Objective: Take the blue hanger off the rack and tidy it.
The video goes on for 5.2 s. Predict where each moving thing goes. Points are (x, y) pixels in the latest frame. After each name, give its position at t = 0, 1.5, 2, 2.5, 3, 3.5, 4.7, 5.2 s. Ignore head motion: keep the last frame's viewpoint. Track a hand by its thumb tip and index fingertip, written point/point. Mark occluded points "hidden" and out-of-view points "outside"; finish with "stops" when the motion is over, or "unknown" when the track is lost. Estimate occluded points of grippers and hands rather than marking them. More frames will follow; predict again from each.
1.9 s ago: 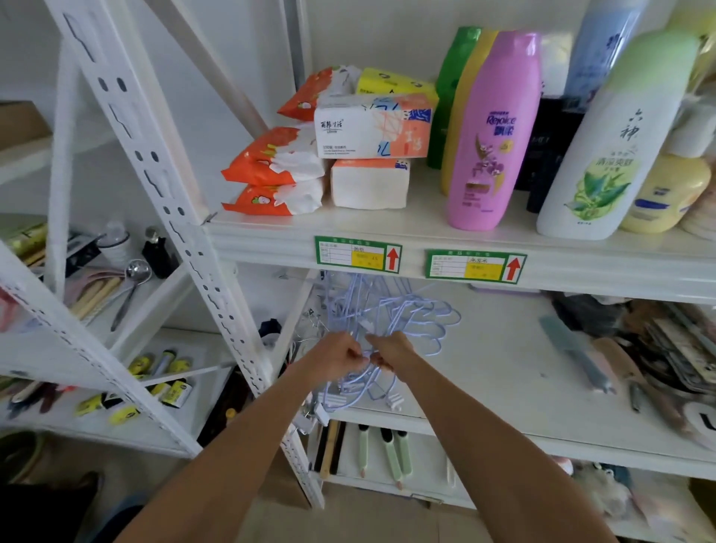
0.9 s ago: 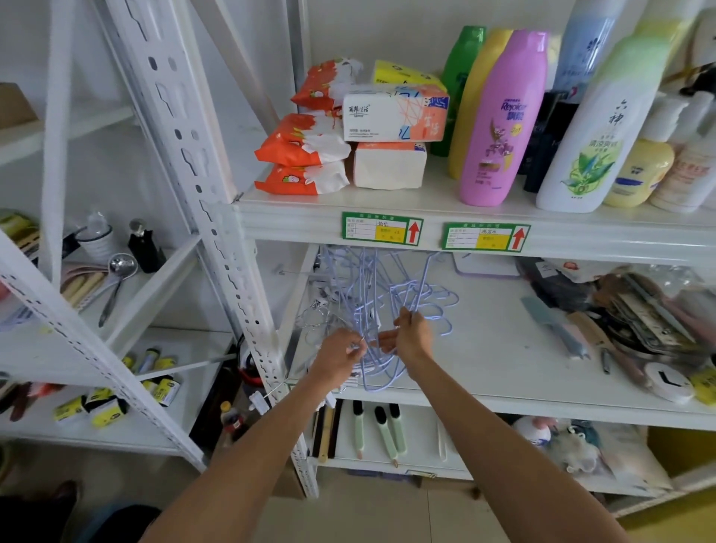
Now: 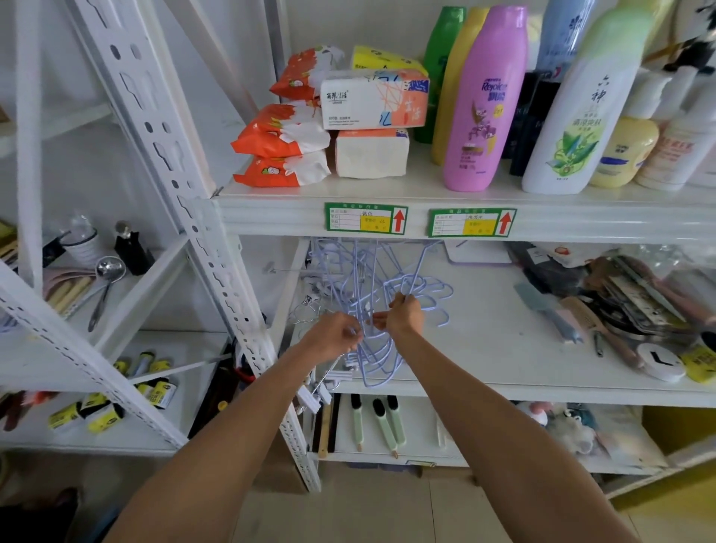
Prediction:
blue wire hanger: (392, 297) (507, 330) stops
blue wire hanger: hidden hidden hidden (396, 297) (460, 290) (475, 292) (508, 308) (511, 324)
left hand: (361, 337)/(361, 342) (366, 342)/(373, 338) (360, 324)/(365, 325) (403, 314)/(400, 296) (380, 350)/(373, 335) (371, 355)/(374, 342) (365, 333)/(373, 323) (366, 326)/(377, 319)
right hand: (401, 299)/(391, 309) (521, 360)/(530, 380) (413, 313)/(412, 341) (400, 309)/(393, 307) (453, 322)/(442, 316) (454, 302)/(446, 300) (525, 360)/(527, 354) (515, 373)/(523, 372)

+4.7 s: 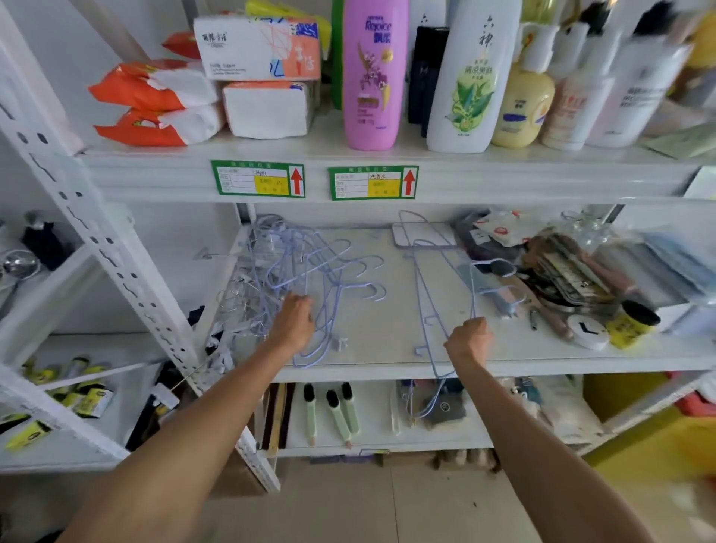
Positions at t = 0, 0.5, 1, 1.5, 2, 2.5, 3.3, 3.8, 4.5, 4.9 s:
blue wire hanger: (445, 286) (448, 301) (447, 302) (453, 302) stops
blue wire hanger: hidden hidden hidden (328, 274) (314, 272) (317, 283) (314, 295) (316, 293) (303, 288) (308, 287)
left hand: (300, 318)/(310, 307) (298, 309)/(310, 302) (280, 298)/(297, 278) (300, 320)/(317, 290) (289, 320)/(273, 282) (285, 306)/(289, 303) (280, 331)/(283, 322) (279, 333)/(281, 316) (264, 322)/(264, 320) (263, 322)/(263, 317)
right hand: (461, 336)/(464, 330) (452, 349)/(459, 348) (454, 351)/(466, 340) (317, 283)/(315, 298) (310, 271)/(305, 269) (315, 288)/(312, 287) (325, 322)/(320, 309) (322, 316)/(319, 295) (300, 300)/(301, 291) (305, 300)/(306, 295)

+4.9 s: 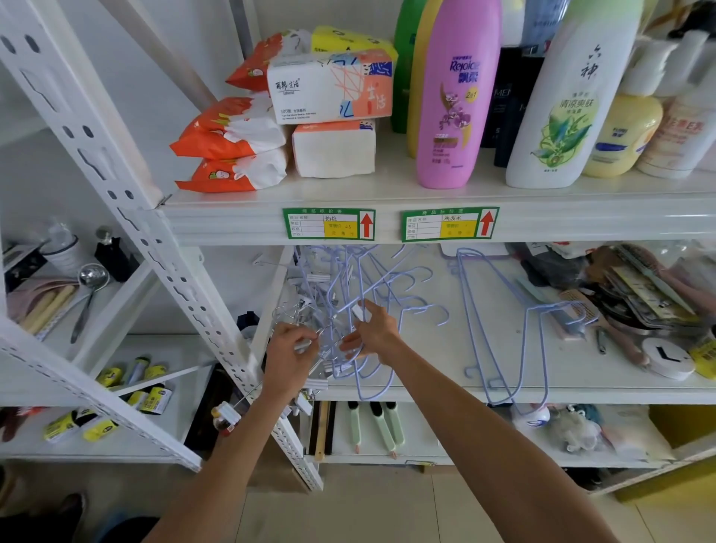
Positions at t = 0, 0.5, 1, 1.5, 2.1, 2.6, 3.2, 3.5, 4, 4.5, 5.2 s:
blue wire hanger: (358, 305) (359, 302) (371, 299) (449, 301) (500, 310) stops
blue wire hanger: hidden hidden hidden hidden hidden (380, 329) (371, 327) (370, 318) (418, 298) (462, 307) (505, 309)
metal hanger with white clips: (336, 334) (339, 338) (348, 342) (346, 329) (360, 336) (349, 333) (342, 330) (340, 329) (343, 327) hidden hidden
left hand: (317, 344)/(318, 340) (329, 349)/(329, 351) (333, 359)/(340, 362) (329, 347)/(329, 351) (342, 348)/(345, 352) (330, 353)/(334, 359) (323, 350)/(329, 358) (317, 352)/(318, 365) (327, 350)/(328, 353) (382, 295)/(370, 300) (398, 308)/(388, 315)
right hand: (357, 321)/(357, 314) (357, 315)/(361, 296) (374, 308)/(378, 284) (472, 320)/(468, 307) (532, 360)/(528, 347) (398, 351)/(407, 353) (365, 374)/(397, 361) (378, 358)/(392, 362) (442, 349)/(461, 350) (479, 373)/(497, 360) (491, 363)/(527, 360)

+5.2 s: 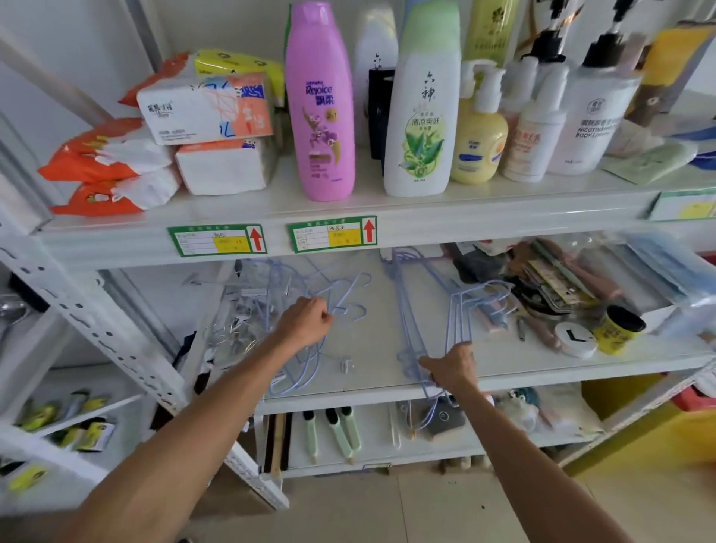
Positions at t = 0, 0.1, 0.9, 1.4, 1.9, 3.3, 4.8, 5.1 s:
blue wire hanger: (434, 311) (434, 311) (434, 311) (438, 313) (460, 314) (454, 313) stops
blue wire hanger: (427, 308) (426, 307) (424, 304) (431, 306) (455, 308) stops
blue wire hanger: hidden hidden hidden hidden hidden (325, 295) (352, 287) (350, 296)
left hand: (328, 315)/(319, 324) (330, 318)/(325, 321) (332, 326)/(323, 334) (330, 318)/(322, 328) (327, 314)/(320, 319) (283, 368)/(297, 354) (292, 354)/(299, 358) (299, 354)/(300, 359)
right hand: (418, 361)/(451, 354) (416, 361)/(450, 353) (407, 346)/(424, 334) (419, 354)/(428, 341) (435, 349)/(444, 339) (331, 307)/(324, 303) (360, 313)/(352, 316) (364, 323)/(357, 328)

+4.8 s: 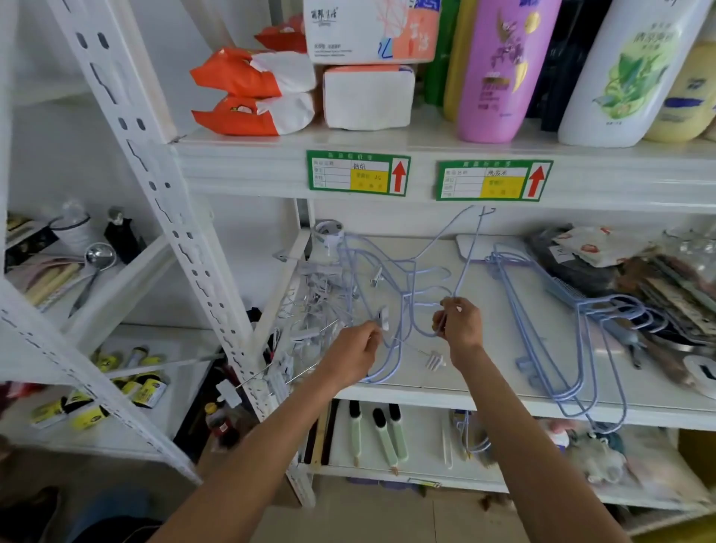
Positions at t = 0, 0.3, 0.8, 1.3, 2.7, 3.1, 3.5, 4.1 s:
blue wire hanger: (442, 274) (443, 281) (458, 287) (445, 279) (429, 261) (442, 272) (440, 285) (439, 290)
left hand: (373, 335)/(378, 340) (380, 336)/(380, 341) (411, 313)/(402, 305) (403, 318)/(398, 318) (407, 324)/(401, 334) (395, 327)/(393, 329) (365, 330)/(367, 322) (364, 357)/(352, 337)
right hand: (447, 304)/(438, 306) (456, 314)/(446, 318) (470, 333)/(458, 334) (451, 313)/(440, 321) (446, 267)/(432, 274) (446, 290)/(438, 298) (436, 336)/(436, 347) (432, 330)/(430, 337)

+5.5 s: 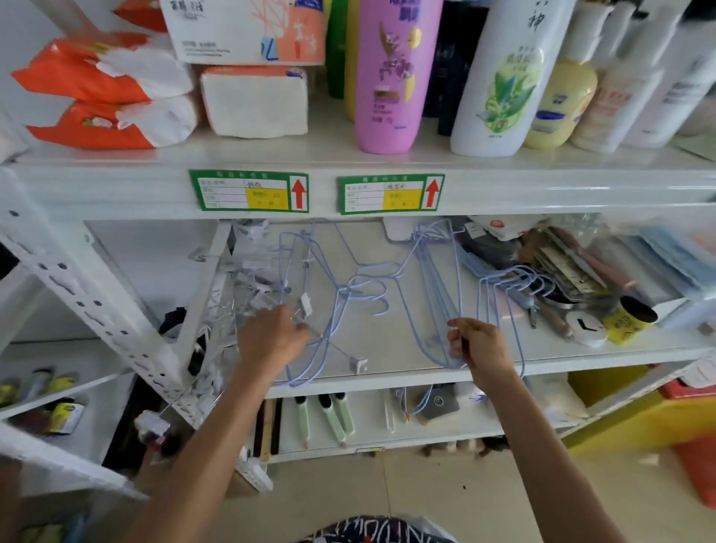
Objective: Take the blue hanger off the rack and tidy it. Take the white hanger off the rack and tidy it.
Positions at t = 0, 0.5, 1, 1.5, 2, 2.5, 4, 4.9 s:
blue wire hanger: hidden hidden hidden hidden hidden (481, 309) (455, 304) hidden
blue wire hanger: hidden hidden hidden hidden hidden (486, 307) (459, 302) hidden
blue wire hanger: hidden hidden hidden hidden hidden (477, 303) (453, 297) hidden
blue wire hanger: (427, 286) (433, 287) (465, 285) (456, 288) (447, 294) (473, 298) (450, 292) (450, 297)
left hand: (298, 326)/(287, 327) (436, 277)/(455, 290) (478, 275)/(492, 286) (434, 301)/(416, 306) (434, 325)/(427, 320) (476, 330)/(464, 316) (439, 344)/(428, 339) (306, 332)/(310, 324)
right hand: (462, 331)/(448, 330) (443, 328)/(433, 330) (483, 327)/(471, 337) (477, 343)/(465, 338) (511, 317)/(513, 331) (505, 329)/(510, 328) (485, 331)/(495, 331) (321, 325)/(338, 333)

